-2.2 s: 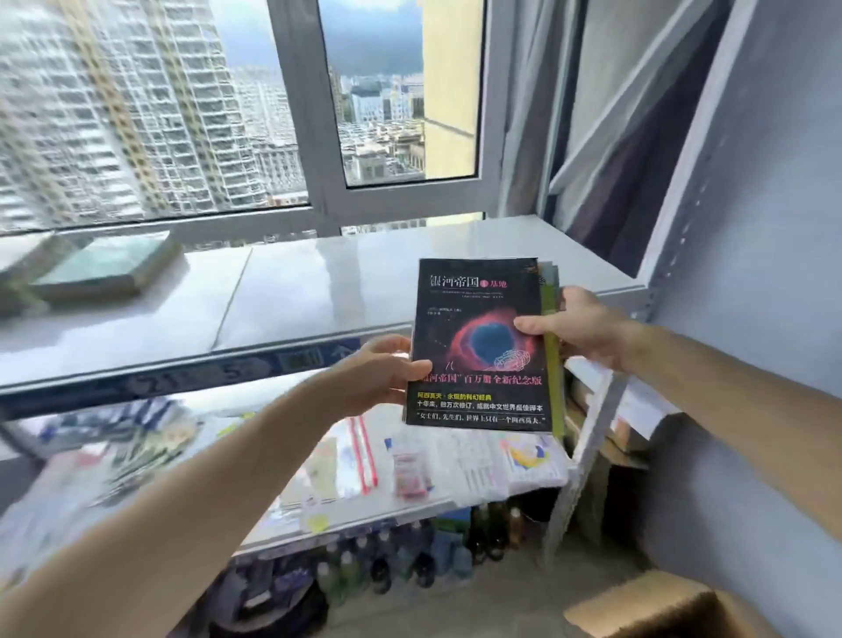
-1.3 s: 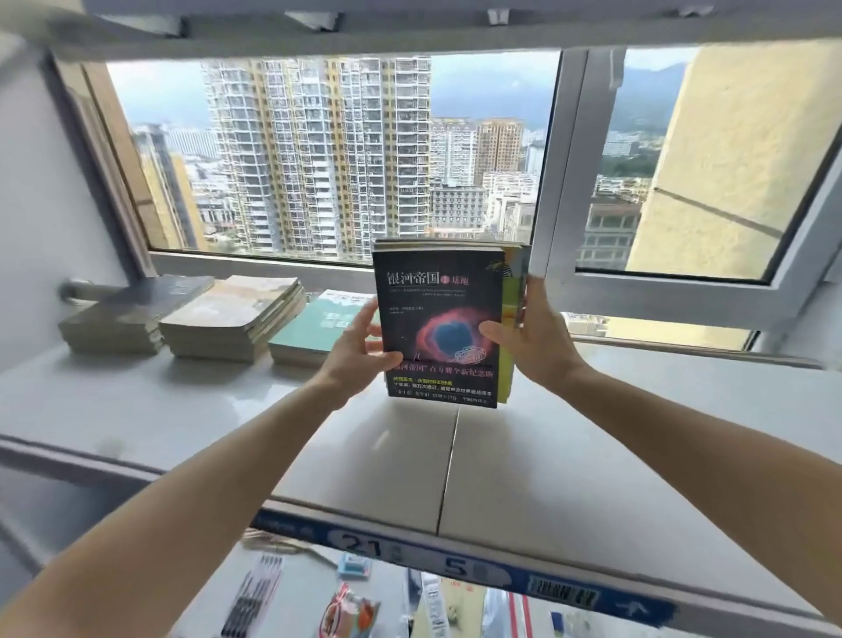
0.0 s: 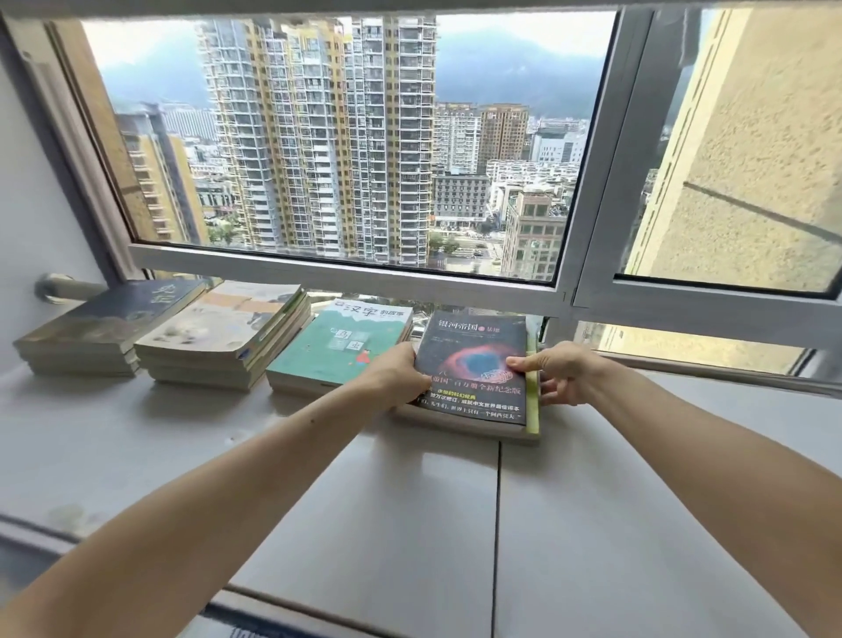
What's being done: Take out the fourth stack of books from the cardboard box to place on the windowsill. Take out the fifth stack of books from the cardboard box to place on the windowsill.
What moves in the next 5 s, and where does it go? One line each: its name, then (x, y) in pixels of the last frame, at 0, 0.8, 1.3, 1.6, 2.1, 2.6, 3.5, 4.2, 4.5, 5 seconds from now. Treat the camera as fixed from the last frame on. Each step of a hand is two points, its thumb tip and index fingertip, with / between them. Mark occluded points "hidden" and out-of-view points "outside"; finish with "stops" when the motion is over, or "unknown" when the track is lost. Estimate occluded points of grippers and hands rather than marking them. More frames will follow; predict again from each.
left hand: (426, 376)/(426, 368) (498, 370)/(490, 353) outside unknown
right hand: (500, 373)/(512, 373) (566, 393)/(588, 382) outside unknown

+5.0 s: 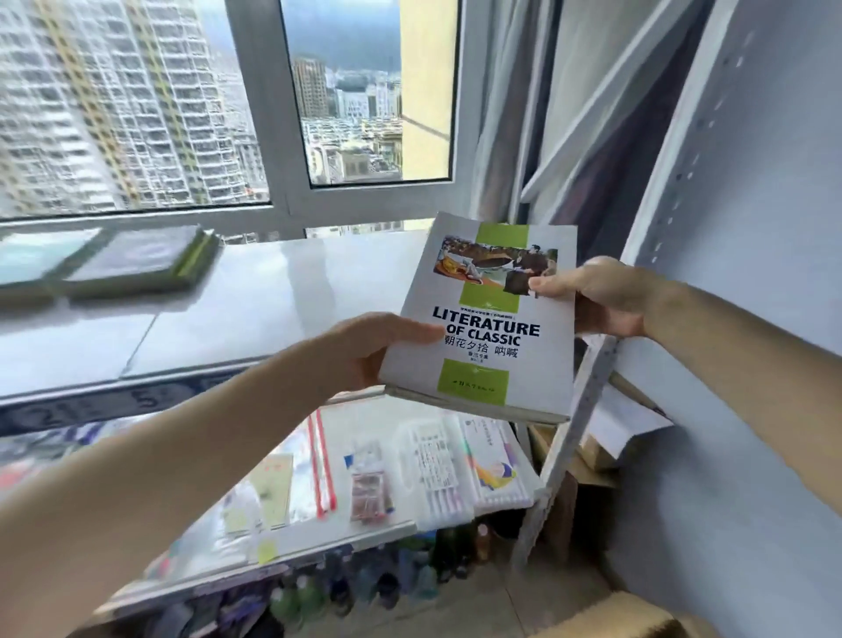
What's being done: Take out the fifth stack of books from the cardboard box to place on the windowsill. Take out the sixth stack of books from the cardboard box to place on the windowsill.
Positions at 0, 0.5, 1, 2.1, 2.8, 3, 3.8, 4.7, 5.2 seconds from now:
book stack with white and green Literature of Classic cover: (484, 316) (282, 213) (251, 206) (258, 238) (253, 238) stops
left hand: (441, 343)/(453, 334) (243, 263)/(232, 211) (223, 244)/(198, 199) (222, 245)/(214, 257) (215, 246)/(196, 248) (216, 238)/(197, 225) (541, 415)/(543, 401) outside outside
right hand: (529, 288)/(525, 286) (298, 198)/(312, 196) (274, 201)/(278, 180) (278, 229)/(285, 233) (282, 230)/(296, 241) (298, 231)/(309, 243) (625, 471)/(639, 468) outside outside

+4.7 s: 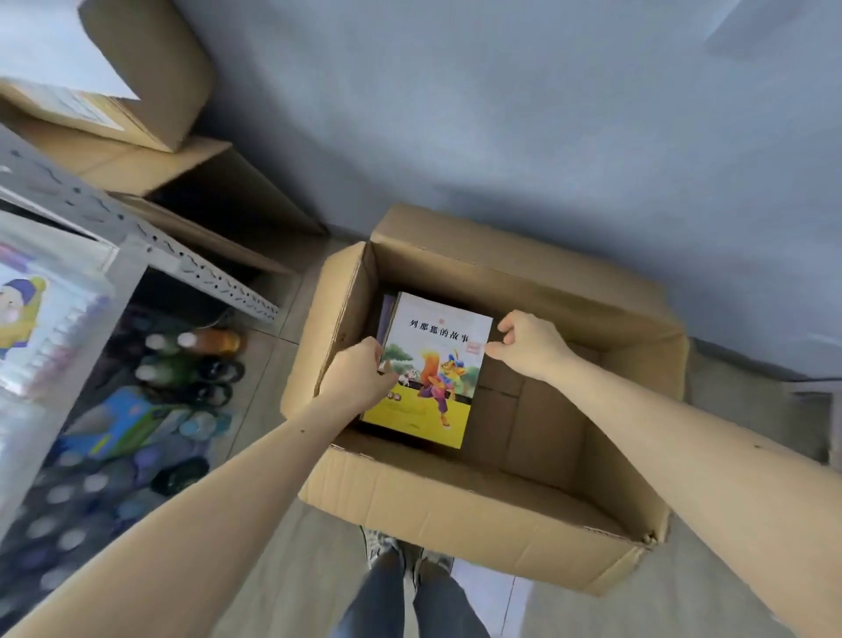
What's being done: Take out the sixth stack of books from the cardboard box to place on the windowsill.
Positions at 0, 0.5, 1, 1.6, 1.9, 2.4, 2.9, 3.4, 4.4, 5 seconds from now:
book stack with yellow and white cartoon fox cover: (429, 370) (429, 369) (437, 374) (455, 360) (424, 328) hidden hidden hidden hidden hidden
left hand: (395, 373)/(379, 357) (403, 382)/(375, 370) (408, 389)/(378, 365) (422, 388)/(399, 370) (358, 384)/(345, 367) unknown
right hand: (480, 346)/(499, 331) (452, 347)/(455, 349) (455, 348)/(460, 355) (477, 316)/(479, 320) (449, 237)/(459, 246) unknown

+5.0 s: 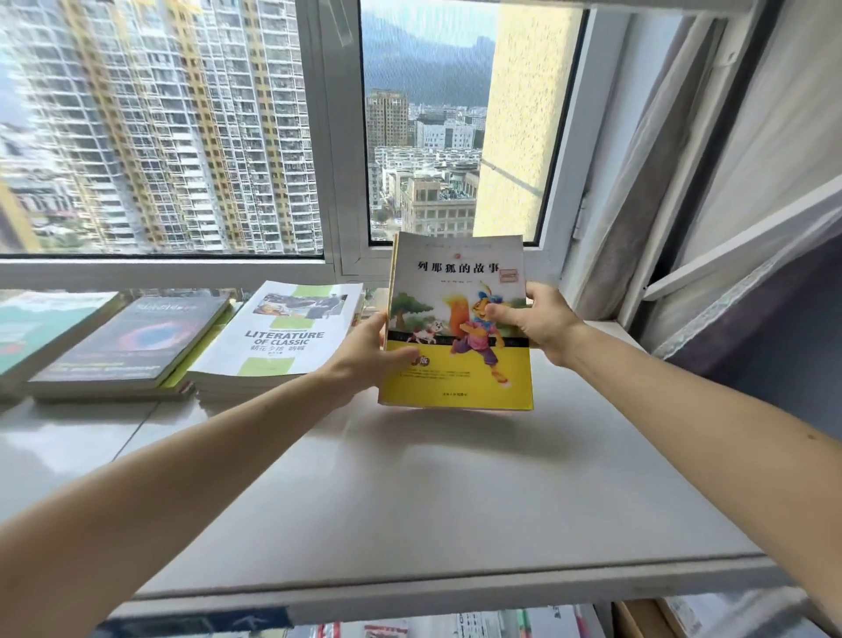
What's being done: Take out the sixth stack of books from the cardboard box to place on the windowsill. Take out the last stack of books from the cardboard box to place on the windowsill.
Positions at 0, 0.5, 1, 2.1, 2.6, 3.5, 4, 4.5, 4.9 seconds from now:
book stack with yellow and white cartoon fox cover: (458, 322) (434, 340) (429, 339) hidden hidden hidden hidden hidden (422, 338)
left hand: (417, 349)/(411, 321) (398, 342)/(394, 345) (386, 344)/(393, 337) outside outside outside outside outside outside
right hand: (483, 310)/(492, 297) (452, 330)/(459, 328) (445, 329)/(468, 330) outside outside outside outside outside outside

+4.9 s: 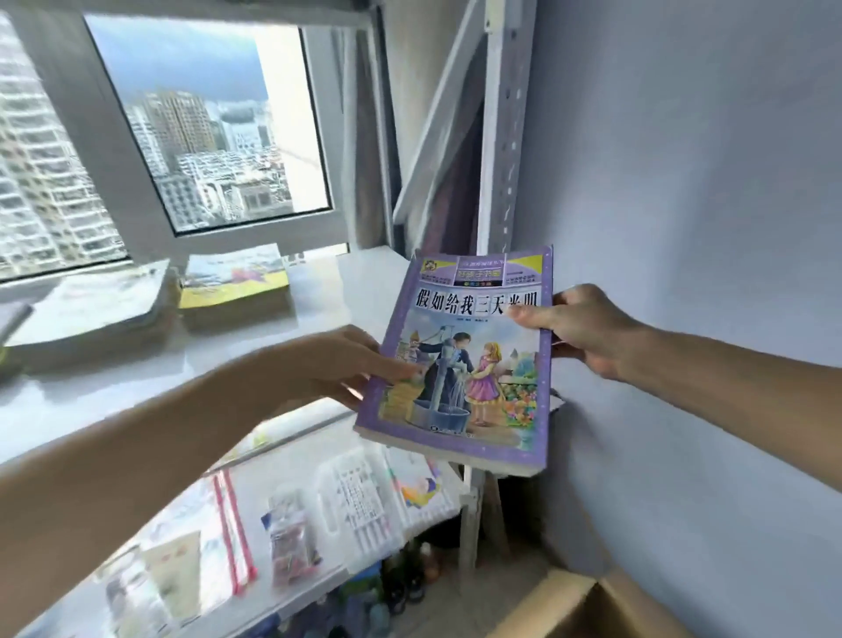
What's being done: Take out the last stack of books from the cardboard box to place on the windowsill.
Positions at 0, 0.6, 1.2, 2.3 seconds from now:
book stack with purple illustrated cover: (460, 358) (315, 235) (314, 244) (345, 248)
left hand: (421, 377)/(405, 382) (285, 283)/(261, 267) (292, 309)/(280, 288) (327, 263)/(321, 273)
right hand: (507, 314)/(521, 322) (346, 220)/(352, 205) (343, 254)/(343, 236) (360, 245)/(367, 249)

